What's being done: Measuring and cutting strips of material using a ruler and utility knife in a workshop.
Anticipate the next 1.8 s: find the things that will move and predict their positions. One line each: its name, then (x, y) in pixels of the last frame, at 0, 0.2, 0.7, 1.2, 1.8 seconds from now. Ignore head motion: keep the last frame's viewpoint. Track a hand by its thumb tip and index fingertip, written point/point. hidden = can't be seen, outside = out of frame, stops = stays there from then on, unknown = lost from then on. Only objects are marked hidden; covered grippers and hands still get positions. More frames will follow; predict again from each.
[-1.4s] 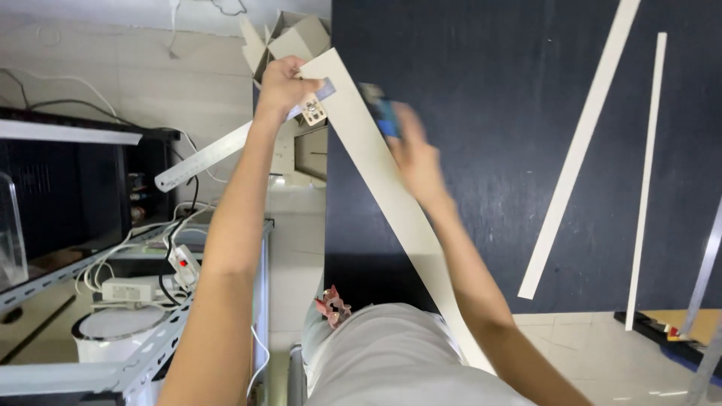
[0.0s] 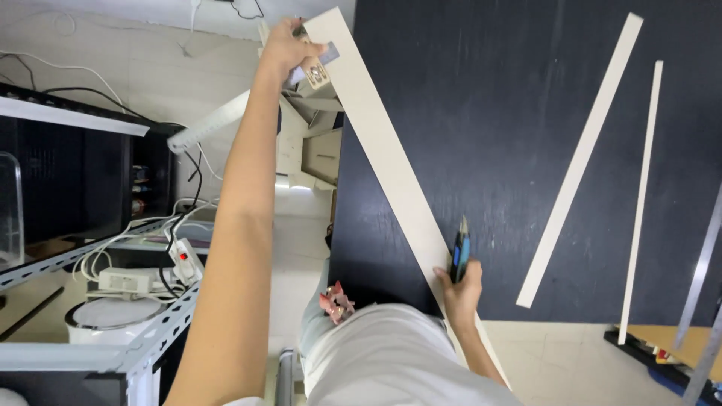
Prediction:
wide cream strip: (408, 203) (405, 203) (390, 211) (374, 207) (362, 214)
steel ruler with cream stop block: (241, 107) (256, 144) (252, 243) (261, 231) (267, 268)
blue utility knife and pen: (460, 250) (461, 241) (444, 207) (409, 173) (393, 198)
left hand: (328, 51)/(306, 26) (342, 108)/(321, 71) (338, 210)/(323, 177) (345, 188)/(332, 168) (337, 197)/(326, 195)
right hand: (439, 270)/(459, 268) (433, 257)/(451, 254) (410, 232)/(434, 226) (387, 205)/(407, 193) (368, 227)/(383, 216)

